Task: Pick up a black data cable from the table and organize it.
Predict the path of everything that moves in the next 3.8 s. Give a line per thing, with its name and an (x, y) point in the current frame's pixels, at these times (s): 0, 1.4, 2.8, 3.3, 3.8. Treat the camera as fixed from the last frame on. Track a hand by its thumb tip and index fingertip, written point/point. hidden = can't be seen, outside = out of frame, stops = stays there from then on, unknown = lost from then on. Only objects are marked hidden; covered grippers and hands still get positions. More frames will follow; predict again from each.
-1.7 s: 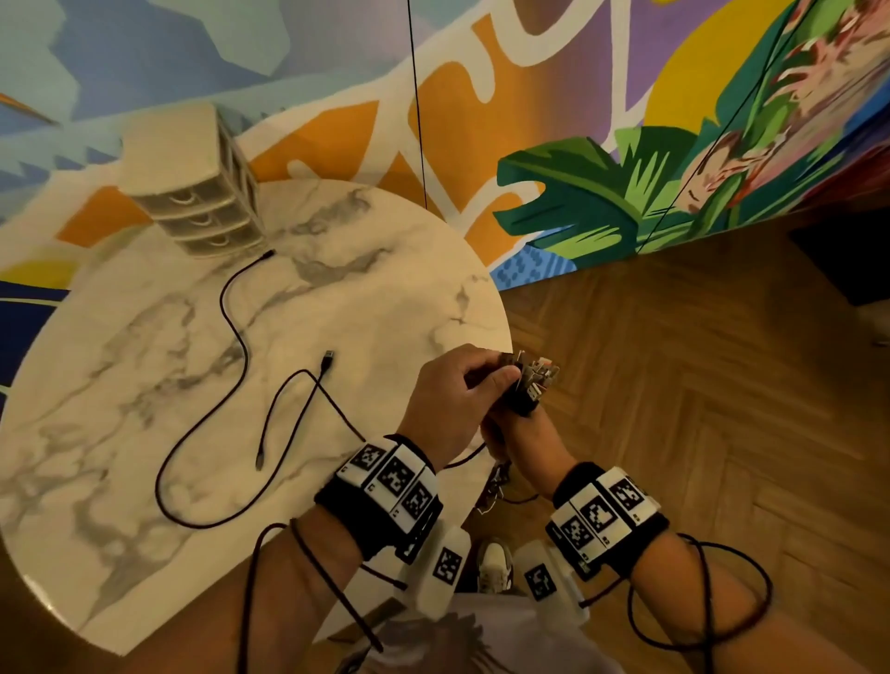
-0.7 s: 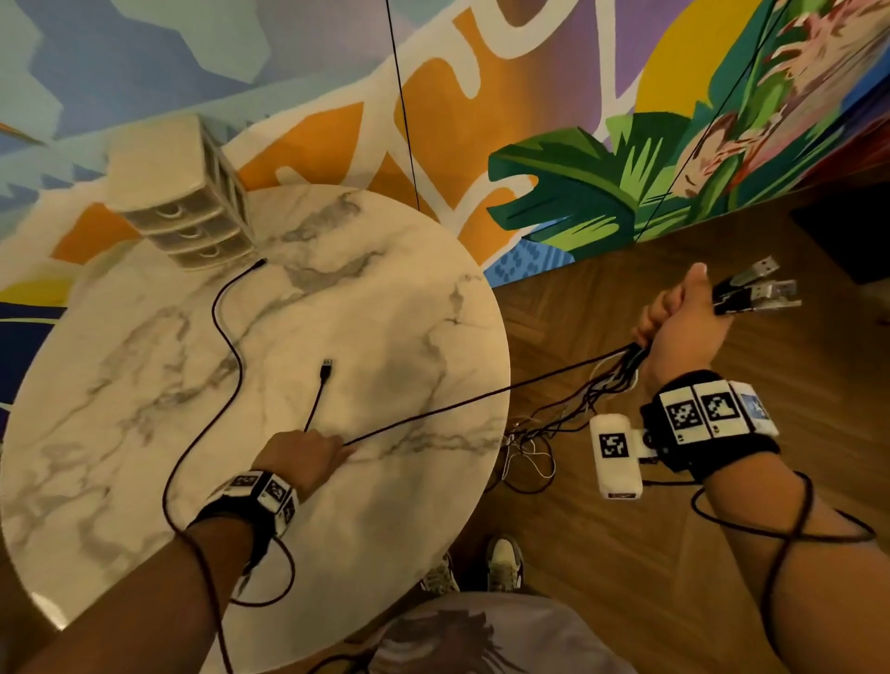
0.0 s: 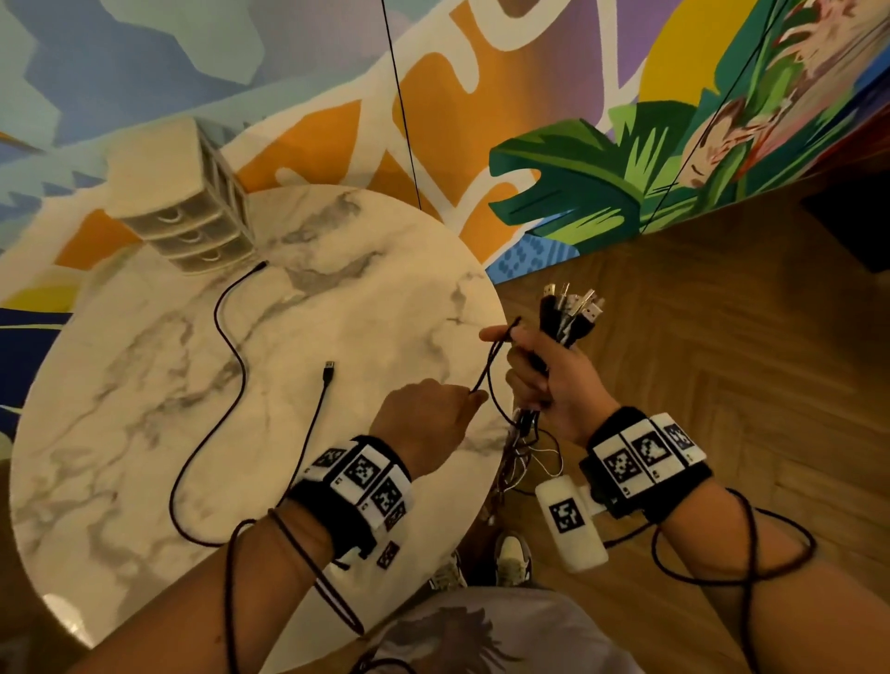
bundle of black and white cables: (542, 364) (697, 406) (652, 333) (678, 306) (658, 240)
black data cable: (491, 361) (565, 379) hidden hidden hidden
left hand: (486, 389)/(457, 418) (533, 416)/(514, 396) (712, 280)/(650, 293) (726, 282)/(670, 308) (726, 209)/(672, 219)
right hand: (515, 331)/(484, 339) (710, 318)/(660, 338) (619, 385)/(639, 406) (632, 307)/(653, 322) (620, 418)/(634, 430)

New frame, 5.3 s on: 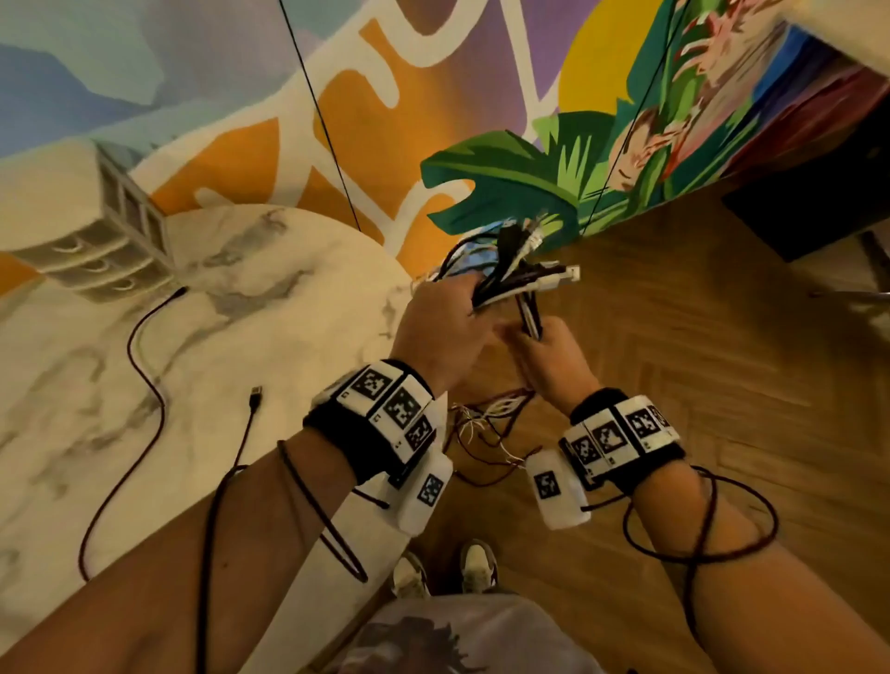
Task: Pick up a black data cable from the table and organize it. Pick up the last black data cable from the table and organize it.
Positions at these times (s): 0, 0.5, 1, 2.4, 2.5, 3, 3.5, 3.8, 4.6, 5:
bundle of black and white cables: (515, 292) (442, 356) (465, 341) (437, 397) (440, 397) (444, 401) (424, 404) (430, 401) (416, 347) (429, 360)
black data cable: (100, 511) (100, 511) (100, 511) (100, 511) (63, 542) (167, 498) (160, 491) (156, 500) (272, 369) (312, 395)
left hand: (513, 289)/(502, 294) (482, 306)/(478, 333) (475, 371)/(441, 334) (262, 438)/(243, 426) (257, 467)/(245, 462) (402, 439)/(403, 424) (396, 383)/(396, 388) (410, 383)/(406, 385) (289, 353)/(272, 377) (351, 390)/(345, 398)
right hand: (497, 330)/(509, 351) (486, 371)/(465, 348) (409, 325)/(389, 349) (394, 380)/(427, 414) (399, 380)/(429, 431) (402, 391)/(397, 412) (383, 402)/(383, 428) (389, 399)/(387, 415) (365, 327)/(366, 354) (393, 327)/(371, 338)

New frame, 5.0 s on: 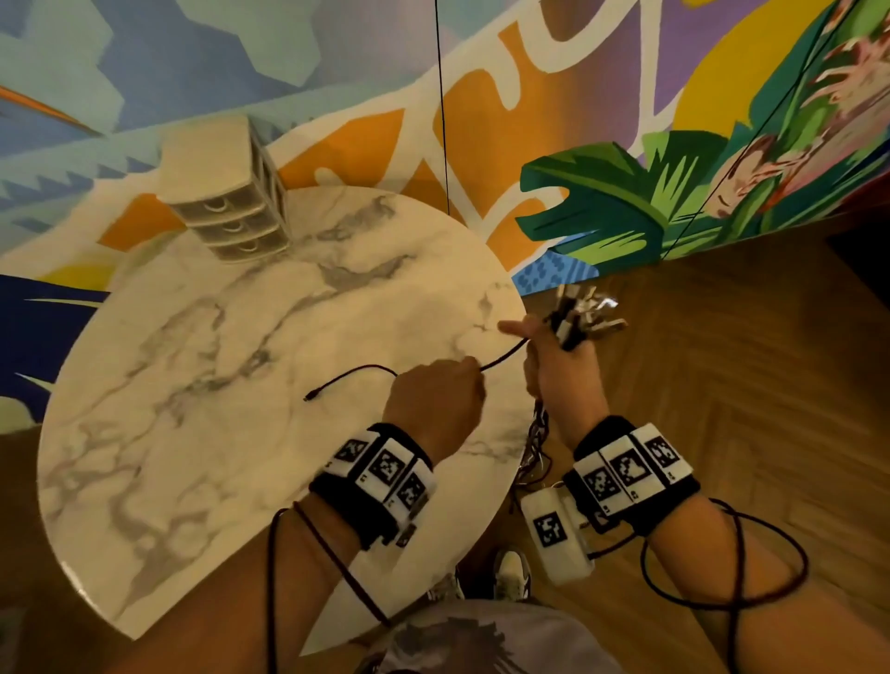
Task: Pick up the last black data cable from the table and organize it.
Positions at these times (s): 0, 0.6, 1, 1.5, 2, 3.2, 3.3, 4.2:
bundle of black and white cables: (560, 354) (576, 346) (664, 360) (762, 428) (762, 370) (718, 346) (724, 377) (744, 259)
black data cable: (487, 366) (506, 362) (626, 393) (672, 350) hidden hidden hidden hidden
left hand: (474, 371)/(463, 379) (491, 377)/(478, 399) (581, 460)/(573, 478) (567, 416)/(553, 420) (735, 411)/(742, 383) (821, 319)/(740, 325) (774, 355)/(710, 360) (857, 224)/(813, 225)
right hand: (529, 317)/(505, 325) (543, 306)/(514, 330) (648, 307)/(617, 330) (768, 347)/(720, 373) (754, 307)/(731, 349) (654, 423)/(674, 444) (664, 405)/(682, 432) (652, 429)/(661, 448)

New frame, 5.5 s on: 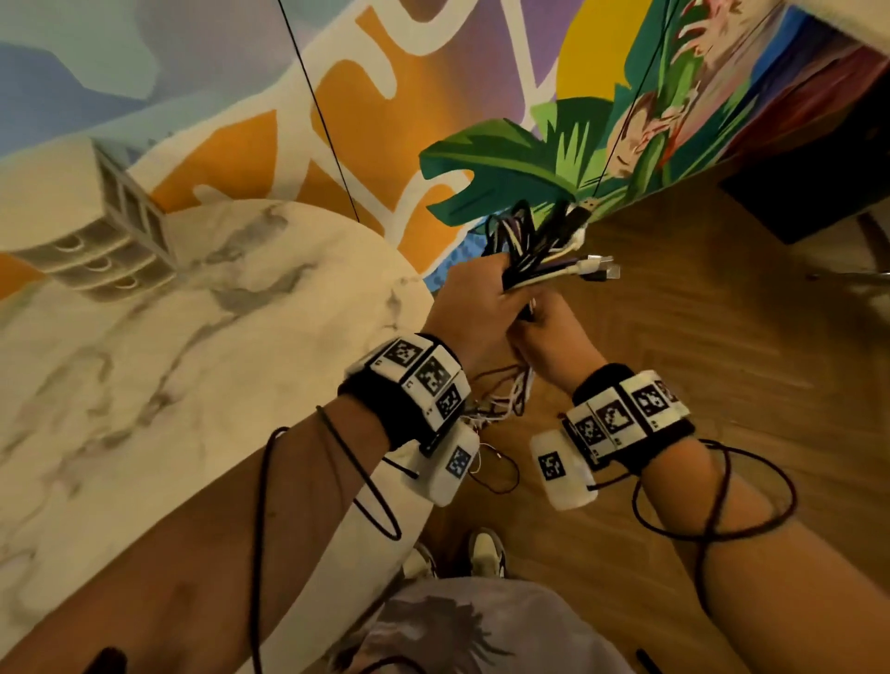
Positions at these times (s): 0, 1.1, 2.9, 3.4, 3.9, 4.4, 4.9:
bundle of black and white cables: (526, 278) (393, 310) (258, 419) (272, 445) (277, 433) (279, 417) (281, 427)
left hand: (541, 278)/(527, 275) (412, 220)/(373, 256) (277, 365)/(246, 391) (295, 380)/(255, 412) (287, 372)/(266, 384) (298, 351)/(286, 347) (285, 353)/(281, 355)
right hand: (497, 319)/(503, 324) (396, 368)/(428, 390) (122, 241)/(88, 286) (90, 313)/(130, 350) (145, 306)/(182, 358) (117, 238)/(147, 325) (157, 276)/(148, 302)

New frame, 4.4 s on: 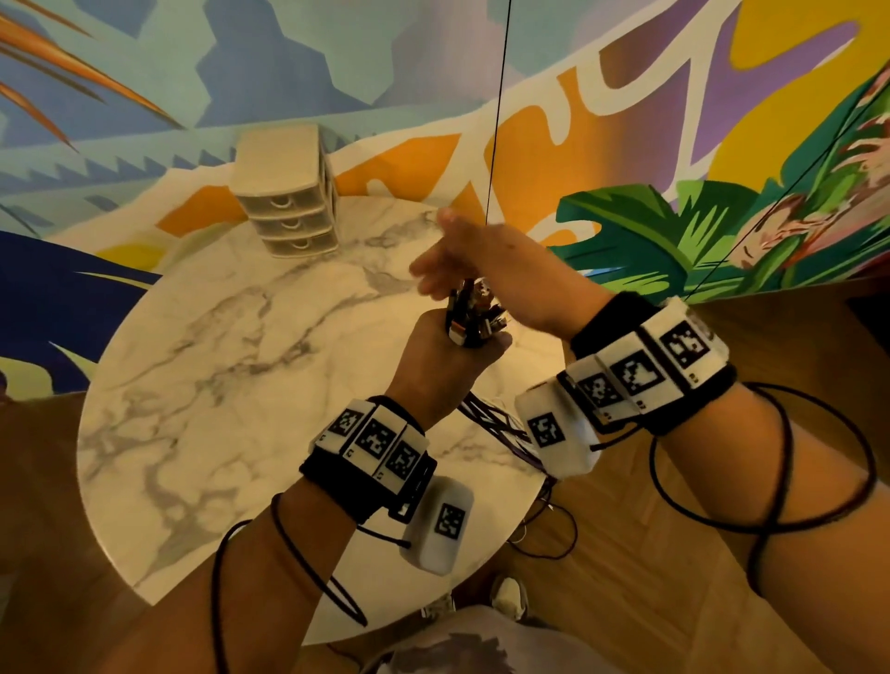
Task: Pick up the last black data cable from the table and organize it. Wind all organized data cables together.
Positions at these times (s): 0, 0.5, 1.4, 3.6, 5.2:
bundle of black and white cables: (473, 382) (465, 392) (464, 391) (472, 373) (445, 286)
left hand: (505, 332)/(499, 326) (486, 331)/(486, 332) (480, 322)/(477, 334) (498, 320)/(492, 326) (438, 218)/(426, 253)
right hand: (445, 204)/(417, 275) (450, 240)/(434, 258) (424, 290)/(437, 289) (436, 196)/(415, 241) (461, 331)/(471, 336)

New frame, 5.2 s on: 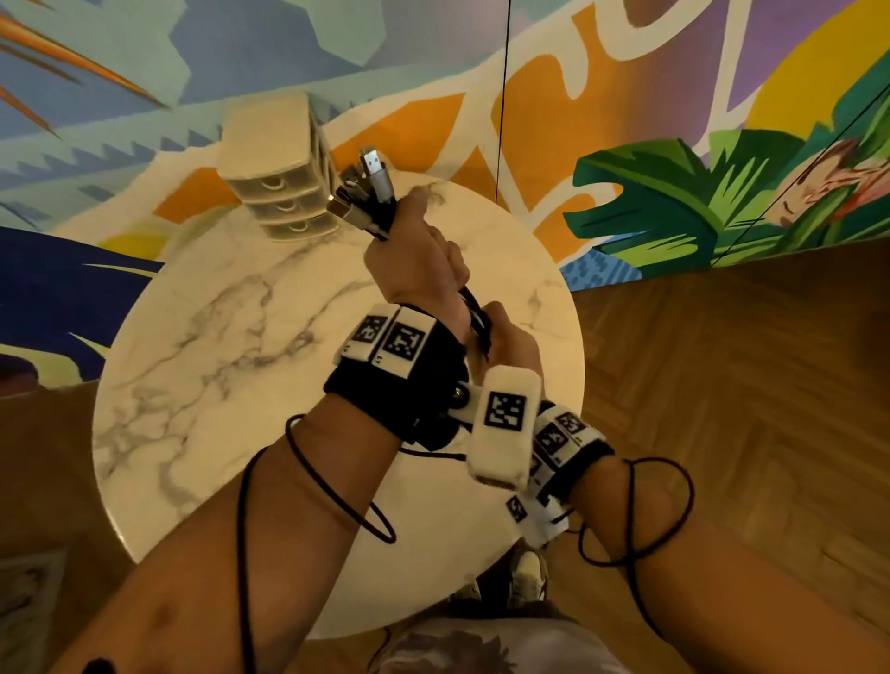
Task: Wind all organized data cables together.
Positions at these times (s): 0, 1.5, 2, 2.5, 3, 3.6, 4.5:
bundle of black and white cables: (445, 278) (512, 343) (490, 332) (487, 332) (437, 321) (442, 338) (431, 292)
left hand: (432, 202)/(419, 244) (508, 334)/(501, 349) (478, 289)/(483, 304) (502, 293)/(534, 322) (424, 253)/(426, 318) (440, 250)/(429, 304) (359, 194)/(384, 234)
right hand: (466, 324)/(477, 328) (520, 302)/(546, 367) (490, 367)/(506, 388) (459, 334)/(510, 375) (458, 404)/(495, 416) (507, 416)/(520, 371) (510, 381)/(520, 405)

